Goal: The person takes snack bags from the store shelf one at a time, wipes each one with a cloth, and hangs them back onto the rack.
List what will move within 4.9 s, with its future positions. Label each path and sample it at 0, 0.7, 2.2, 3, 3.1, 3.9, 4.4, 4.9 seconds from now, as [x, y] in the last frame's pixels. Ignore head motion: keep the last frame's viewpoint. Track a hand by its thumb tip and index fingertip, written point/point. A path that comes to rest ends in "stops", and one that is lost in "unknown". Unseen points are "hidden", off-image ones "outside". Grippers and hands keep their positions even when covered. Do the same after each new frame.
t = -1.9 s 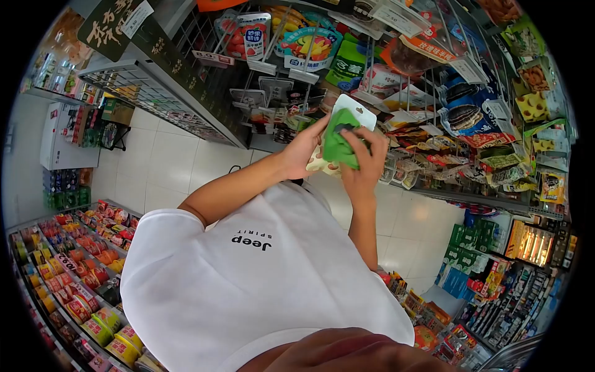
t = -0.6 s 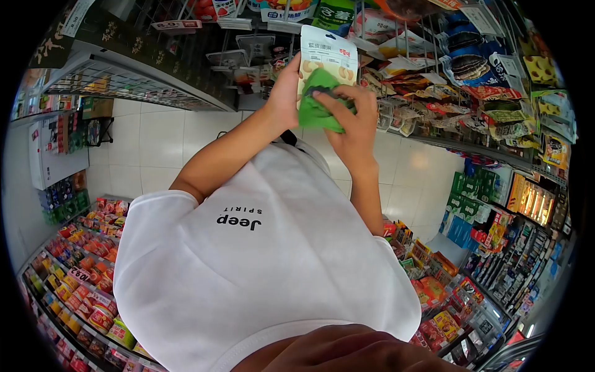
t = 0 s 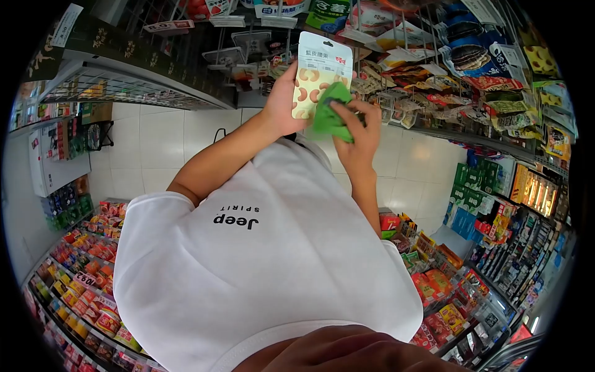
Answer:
green cleaning cloth: [332, 113] [323, 86] [328, 90] [307, 92] [311, 94] [330, 89] [335, 98] [335, 91]
white cashew snack bag: [322, 77] [328, 90] [317, 84] [320, 73] [320, 73] [316, 61] [317, 61] [324, 66]
left hand: [307, 60]/[341, 63] [316, 80]/[339, 91] [298, 56]/[337, 62] [294, 50]/[332, 55] [294, 49]/[334, 52] [289, 30]/[341, 38] [287, 31]/[338, 35] [295, 38]/[342, 41]
right hand: [336, 125]/[335, 103] [325, 104]/[325, 73] [331, 109]/[330, 81] [315, 108]/[299, 84] [319, 105]/[305, 83] [332, 103]/[326, 82] [335, 113]/[333, 87] [338, 106]/[333, 79]

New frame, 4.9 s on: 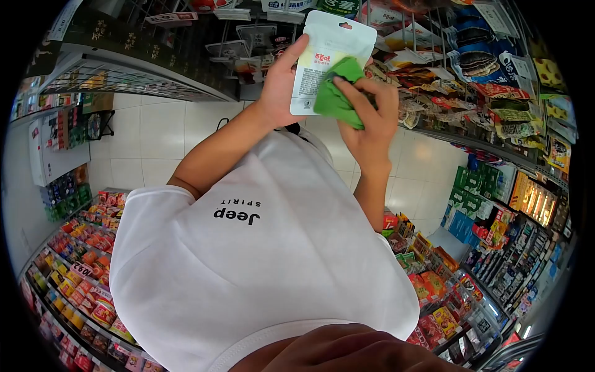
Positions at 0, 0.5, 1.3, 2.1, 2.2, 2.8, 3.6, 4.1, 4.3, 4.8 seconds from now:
green cleaning cloth: [340, 91] [354, 77] [326, 103] [381, 113] [383, 112] [385, 109] [375, 115] [375, 118] [376, 123] [375, 127]
white cashew snack bag: [330, 65] [333, 84] [334, 71] [364, 99] [375, 88] hidden hidden hidden hidden hidden
left hand: [302, 35]/[350, 40] [313, 55]/[352, 63] [312, 58]/[350, 56] [366, 98]/[357, 53] [373, 96]/[358, 35] unknown
right hand: [343, 107]/[339, 79] [349, 98]/[359, 65] [326, 117]/[329, 90] [384, 111]/[391, 97] [389, 110]/[395, 98] [392, 103]/[396, 92] [378, 110]/[381, 97] [378, 113]/[381, 99] [379, 118]/[382, 103] [379, 120]/[382, 105]

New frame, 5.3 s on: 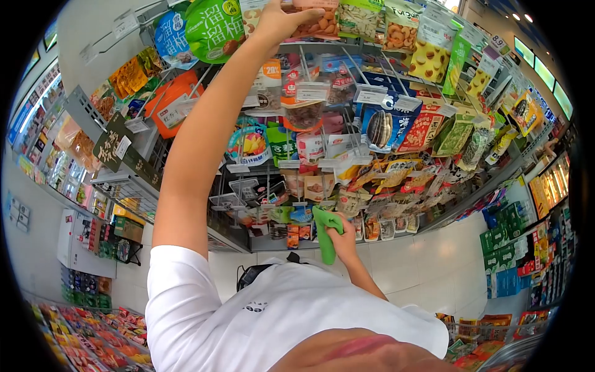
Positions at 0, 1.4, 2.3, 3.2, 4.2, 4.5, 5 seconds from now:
green cleaning cloth: [326, 232] [353, 224] [318, 226] [318, 229] [309, 229] [311, 230] [318, 233]
pink Forgain almond bag: [315, 16] [319, 199] hidden [309, 229] [304, 216] [300, 214] [295, 212]
left hand: [322, 11]/outside [316, 200]/[327, 188] [324, 248]/[323, 217] [306, 238]/[309, 216] [289, 204]/[315, 203] [280, 199]/[309, 197] [275, 197]/[305, 188]
right hand: [328, 228]/[326, 215] [355, 216]/[354, 206] [322, 235]/[314, 221] [322, 236]/[315, 225] [312, 239]/[303, 227] [313, 239]/[306, 228] [318, 244]/[313, 229]

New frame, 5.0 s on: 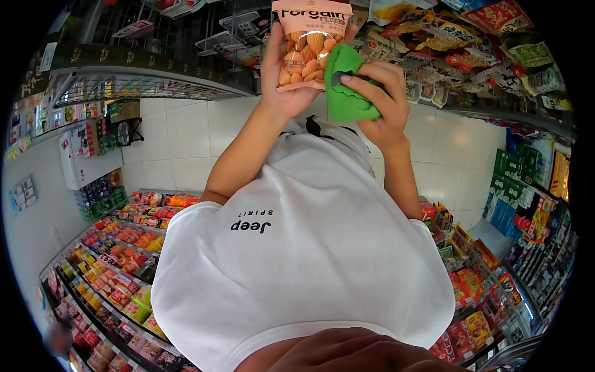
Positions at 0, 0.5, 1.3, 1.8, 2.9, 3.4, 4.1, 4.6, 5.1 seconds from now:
green cleaning cloth: [350, 84] [365, 69] [341, 71] [357, 72] [347, 89] [344, 86] [369, 68] [369, 78] [341, 80]
pink Forgain almond bag: [310, 45] [325, 53] [330, 55] [317, 55] [322, 55] [336, 64] [331, 76] [331, 74] [342, 54]
left hand: [275, 22]/[329, 10] [295, 34]/[339, 30] [304, 38]/[341, 42] [310, 50]/[330, 41] [288, 35]/[329, 31] [295, 47]/[342, 48] [302, 60]/[342, 54] [295, 54]/[340, 51] [312, 44]/[346, 47]
right hand: [346, 101]/[343, 76] [361, 87]/[364, 59] [348, 87]/[331, 64] [358, 91]/[352, 65] [341, 107]/[343, 81] [339, 103]/[336, 83] [363, 86]/[366, 60] [371, 94]/[365, 69] [341, 94]/[331, 75]

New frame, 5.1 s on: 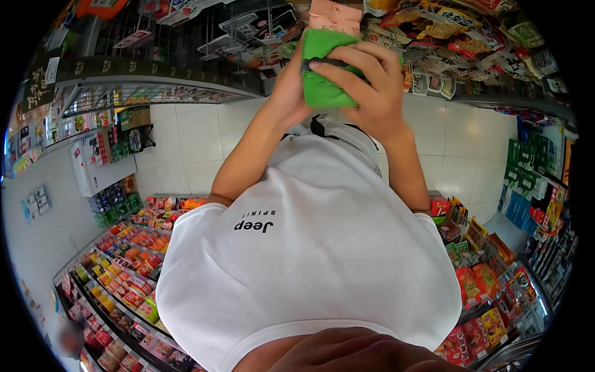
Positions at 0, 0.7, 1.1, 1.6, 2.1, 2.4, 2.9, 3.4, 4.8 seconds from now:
green cleaning cloth: [331, 69] [335, 78] [347, 80] [356, 64] [354, 58] [346, 75] [354, 77] [401, 58] [400, 87]
pink Forgain almond bag: [332, 45] [311, 39] [312, 42] [323, 51] [327, 50] [329, 34] [319, 27] hidden hidden
left hand: [300, 38]/[336, 37] [277, 27]/[326, 16] [282, 28]/[337, 16] [305, 54]/[334, 41] [299, 49]/[328, 36] [310, 34]/[316, 11] [313, 9]/outside unknown
right hand: [333, 84]/[318, 65] [337, 93]/[324, 78] [346, 95]/[337, 75] [354, 85]/[351, 55] [355, 81]/[352, 48] [347, 94]/[344, 67] [353, 96]/[351, 69] [402, 79]/[406, 53] [401, 108]/[406, 85]

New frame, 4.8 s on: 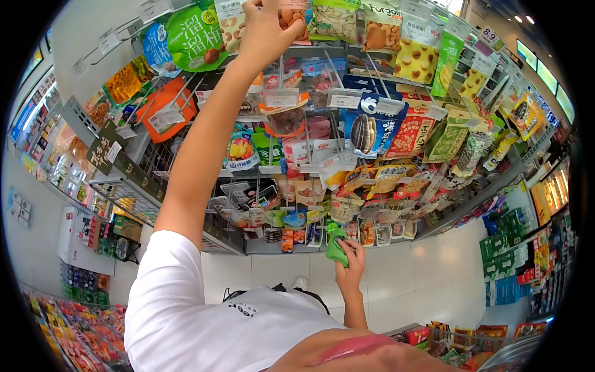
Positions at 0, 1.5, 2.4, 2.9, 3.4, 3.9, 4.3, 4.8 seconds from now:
green cleaning cloth: [337, 244] [363, 234] [363, 227] [378, 226] [389, 220] [362, 218] [357, 230] [373, 228]
pink Forgain almond bag: [293, 19] [286, 8] hidden hidden hidden hidden hidden hidden
lime green Forgain pistachio bag: [335, 17] [345, 17] [362, 35] [360, 135] [350, 214] [350, 225] [355, 225] [352, 229]
left hand: [301, 22]/outside [343, 17]/[320, 2] [346, 10]/[345, 8] [340, 124]/[354, 120] [348, 221]/[341, 199] [355, 235]/[349, 208] stops
right hand: [339, 258]/[340, 241] [369, 244]/[367, 226] [368, 237]/[366, 219] [384, 222]/[383, 212] [389, 223]/[396, 208] [360, 230]/[362, 212] [355, 240]/[353, 228] [374, 236]/[374, 223]

